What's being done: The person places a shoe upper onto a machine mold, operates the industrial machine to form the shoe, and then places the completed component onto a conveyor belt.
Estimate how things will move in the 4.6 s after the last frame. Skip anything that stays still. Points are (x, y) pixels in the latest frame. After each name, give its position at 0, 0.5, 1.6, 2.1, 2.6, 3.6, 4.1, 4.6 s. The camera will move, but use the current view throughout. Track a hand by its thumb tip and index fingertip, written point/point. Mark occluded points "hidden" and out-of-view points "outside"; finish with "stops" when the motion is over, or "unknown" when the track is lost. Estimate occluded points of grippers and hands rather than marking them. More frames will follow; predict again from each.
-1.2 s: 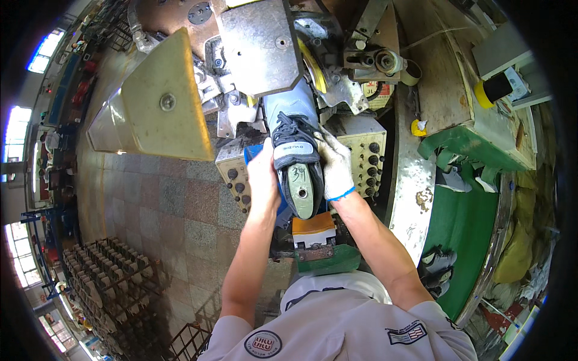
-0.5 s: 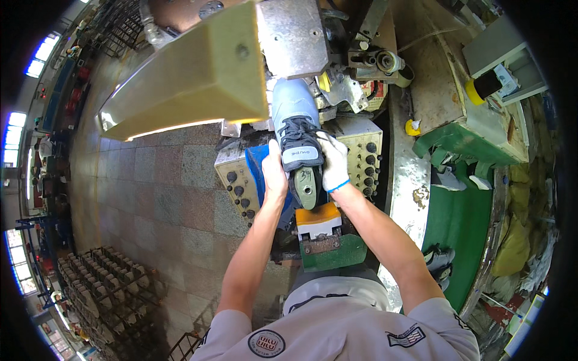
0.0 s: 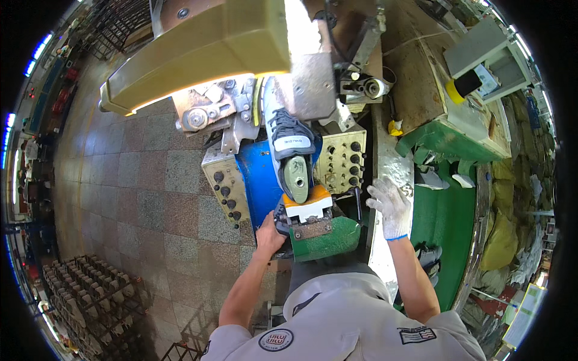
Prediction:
gray laced sneaker on a last: (291, 140) (291, 140) (271, 138) (275, 173) (278, 208) (274, 212) (273, 213) (267, 219)
gray laced sneaker on a last: (281, 219) (233, 227) (427, 239) stops
gray laced sneaker on a last: hidden hidden (432, 188) (394, 182) (309, 141) (289, 136) (292, 140) (292, 140)
left hand: (284, 234)/(271, 214) (253, 268)/(278, 242) (251, 159)/(234, 144) (355, 153)/(350, 148) (264, 135)/(256, 123) (263, 152)/(272, 153) (283, 212)/(267, 218) (282, 231)/(270, 229)
right hand: (394, 190)/(385, 178) (375, 202)/(350, 187) (429, 186)/(427, 187) (397, 182)/(381, 176) (324, 138)/(313, 126) (312, 129)/(304, 126) (386, 181)/(379, 172) (392, 189)/(383, 177)

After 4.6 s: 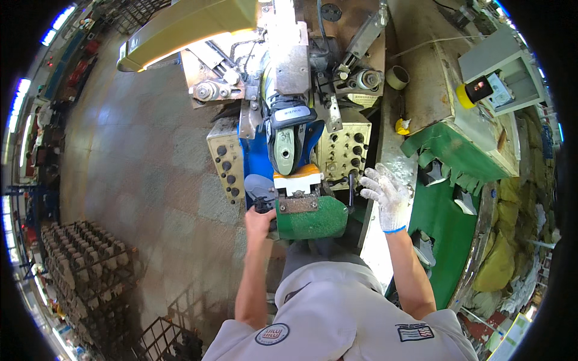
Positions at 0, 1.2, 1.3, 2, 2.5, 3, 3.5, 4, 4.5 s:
gray laced sneaker on a last: (262, 197) (423, 253) stops
gray laced sneaker on a last: (289, 119) (253, 111) (242, 130) (257, 161) (270, 187) (267, 190) (266, 191) (265, 192) (247, 209)
gray laced sneaker on a last: (433, 172) (428, 176) (429, 176) (365, 169) (296, 120) (289, 114) (292, 116) stops
left hand: (275, 211)/(264, 208) (244, 133)/(228, 134) (226, 161)/(217, 153) (340, 144)/(337, 143) (264, 119)/(255, 106) (264, 109)/(284, 113) (269, 113)/(288, 117) (271, 204)/(252, 200) (250, 233)/(232, 223)
right hand: (387, 179)/(380, 167) (426, 184)/(429, 196) (426, 177)/(429, 188) (377, 168)/(360, 163) (317, 111)/(307, 104) (312, 104)/(301, 103) (312, 108)/(304, 108) (389, 178)/(378, 172) (370, 190)/(361, 178)

